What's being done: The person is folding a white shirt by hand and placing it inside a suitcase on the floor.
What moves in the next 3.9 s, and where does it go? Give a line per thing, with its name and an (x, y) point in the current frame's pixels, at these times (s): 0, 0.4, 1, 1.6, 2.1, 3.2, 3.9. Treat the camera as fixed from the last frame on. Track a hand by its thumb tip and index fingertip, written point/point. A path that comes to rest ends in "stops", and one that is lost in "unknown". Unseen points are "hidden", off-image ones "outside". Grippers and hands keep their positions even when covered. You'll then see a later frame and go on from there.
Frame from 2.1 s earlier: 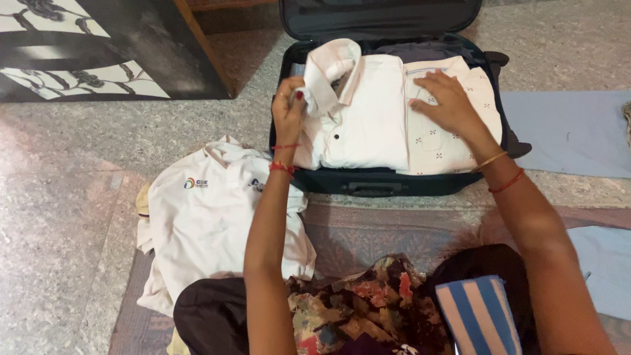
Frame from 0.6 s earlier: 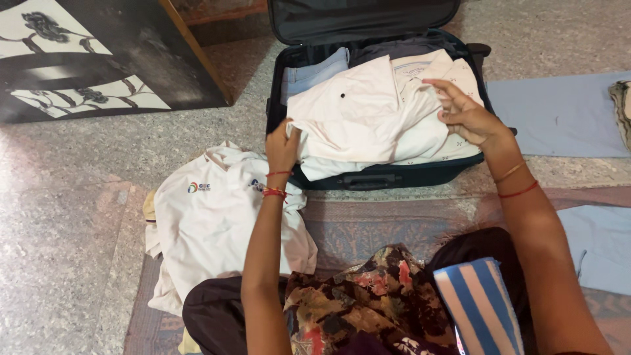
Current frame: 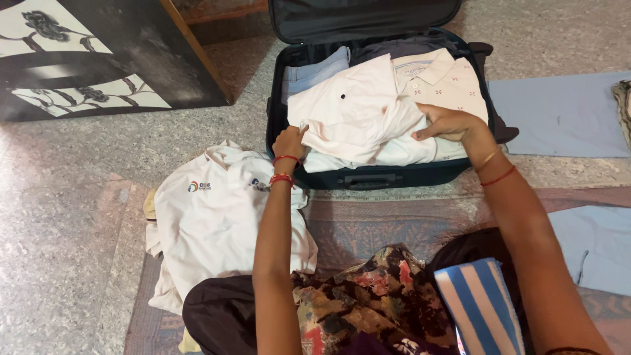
white button-up shirt with black buttons: (357, 116) (357, 112) (348, 127) (368, 158) (390, 178) (402, 173) (441, 165)
left hand: (309, 133)/(298, 137) (297, 122)/(299, 134) (275, 122)/(279, 120) (304, 213)/(296, 195) (295, 194)/(295, 182) (324, 213)/(314, 188) (335, 213)/(324, 190)
right hand: (414, 138)/(394, 110) (408, 124)/(406, 103) (426, 171)/(406, 136) (445, 183)/(442, 172) (474, 230)/(470, 207) (495, 165)/(500, 147) (561, 138)/(569, 138)

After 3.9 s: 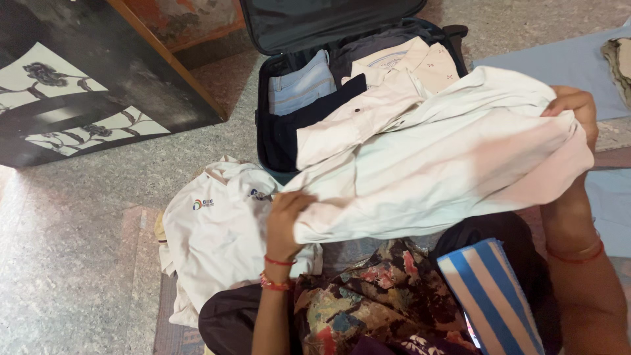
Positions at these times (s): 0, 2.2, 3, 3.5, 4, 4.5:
white button-up shirt with black buttons: (424, 158) (367, 129) (375, 126) stops
left hand: (330, 219)/(317, 198) (216, 87)/(190, 74) (306, 198)/(303, 194) (281, 199)/(280, 201) (316, 205)/(302, 210) (354, 116)/(343, 92)
right hand: (536, 114)/(545, 112) (460, 34)/(473, 17) (422, 129)/(419, 111) (388, 130)/(388, 118) (387, 135)/(381, 125) (374, 109)/(372, 104)

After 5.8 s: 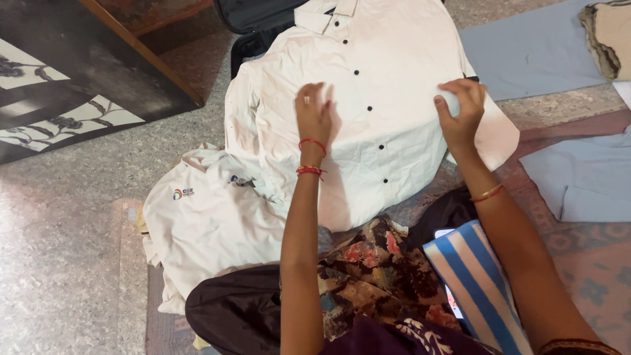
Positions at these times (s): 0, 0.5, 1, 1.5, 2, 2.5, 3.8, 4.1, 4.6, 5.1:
blue and white striped cloth: (472, 282) (472, 282) (472, 282) (472, 282) (472, 282) (483, 305) (463, 290) (474, 289) (488, 302) (487, 306)
smartphone: (452, 286) (452, 286) (452, 286) (452, 286) (452, 286) (452, 286) (423, 280) (427, 281) (451, 295) (440, 291)
left hand: (326, 103)/(319, 84) (276, 126)/(246, 118) (252, 134)/(243, 133) (255, 147)/(257, 137) (259, 147)/(263, 138) stops
right hand: (434, 99)/(440, 90) (446, 99)/(462, 95) (442, 110)/(451, 101) (429, 144)/(434, 137) (431, 175)/(445, 180) (428, 273)/(425, 263) (430, 308)/(431, 246) (438, 295)/(435, 244) (460, 265)/(508, 252) (457, 266)/(505, 262)

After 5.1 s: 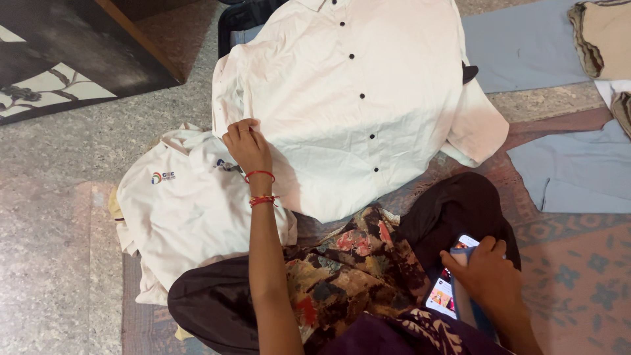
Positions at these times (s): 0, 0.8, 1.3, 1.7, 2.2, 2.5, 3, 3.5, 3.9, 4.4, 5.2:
blue and white striped cloth: (471, 294) (483, 296) (484, 294) (466, 280) (461, 278) (459, 278) (462, 274) stops
smartphone: (454, 278) (464, 298) (464, 298) (464, 298) (464, 298) (464, 298) (464, 298) (464, 298) (464, 298) (464, 298) hidden
left hand: (252, 133)/(257, 123) (252, 132)/(256, 123) (253, 131)/(256, 123) (253, 130)/(258, 121) (251, 130)/(256, 121) (253, 130)/(256, 121) (243, 139)/(240, 133) (232, 141)/(221, 140) (218, 142)/(212, 135) (253, 74)/(242, 56) (310, 84)/(296, 55)
right hand: (444, 256)/(489, 252) (466, 256)/(497, 239) (490, 259)/(495, 248) (443, 248)/(438, 227) (451, 262)/(441, 234) (455, 257)/(443, 233) (474, 155)/(469, 143) (416, 68)/(422, 52) (403, 76)/(398, 60) (423, 91)/(430, 70) (428, 139)/(431, 124)

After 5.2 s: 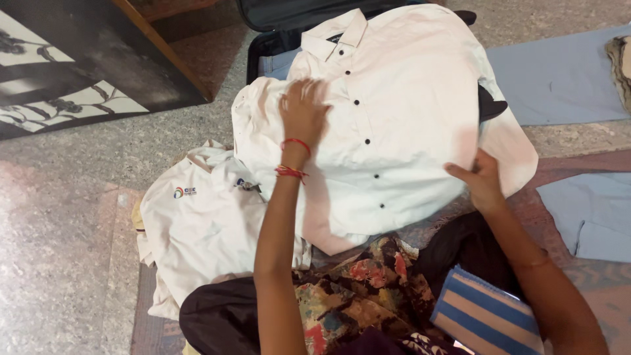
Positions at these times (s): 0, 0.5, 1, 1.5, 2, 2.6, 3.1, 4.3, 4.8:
left hand: (331, 108)/(319, 81) (349, 147)/(339, 121) (333, 83)/(338, 55) (334, 82)/(340, 68) (342, 85)/(345, 74) (353, 89)/(354, 78) (353, 89)/(353, 83) (358, 92)/(356, 91) (347, 86)/(349, 83)
right hand: (448, 167)/(452, 152) (453, 207)/(462, 200) (419, 123)/(437, 125) (411, 122)/(420, 124) (381, 92)/(380, 82) (360, 85)/(360, 77) (360, 90)/(360, 82) (376, 89)/(369, 86) (375, 88)/(370, 89)

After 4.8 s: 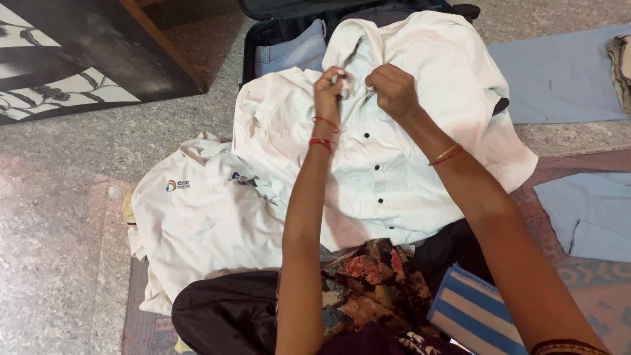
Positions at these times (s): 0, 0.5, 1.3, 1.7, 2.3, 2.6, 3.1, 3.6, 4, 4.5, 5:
left hand: (347, 80)/(349, 77) (326, 68)/(309, 69) (352, 90)/(362, 77) (355, 94)/(362, 83) (359, 96)/(362, 89) (360, 98)/(364, 90) (367, 95)/(363, 89) (360, 91)/(362, 86) (361, 92)/(359, 87) (358, 94)/(356, 89) (359, 95)/(356, 92)
right hand: (377, 83)/(371, 84) (393, 45)/(403, 45) (391, 67)/(394, 54) (386, 80)/(371, 64) (372, 84)/(370, 83) (376, 82)/(374, 82) (371, 84)/(373, 80) (368, 90)/(371, 87) (365, 95)/(367, 85) (357, 103)/(363, 87) (358, 102)/(361, 87)

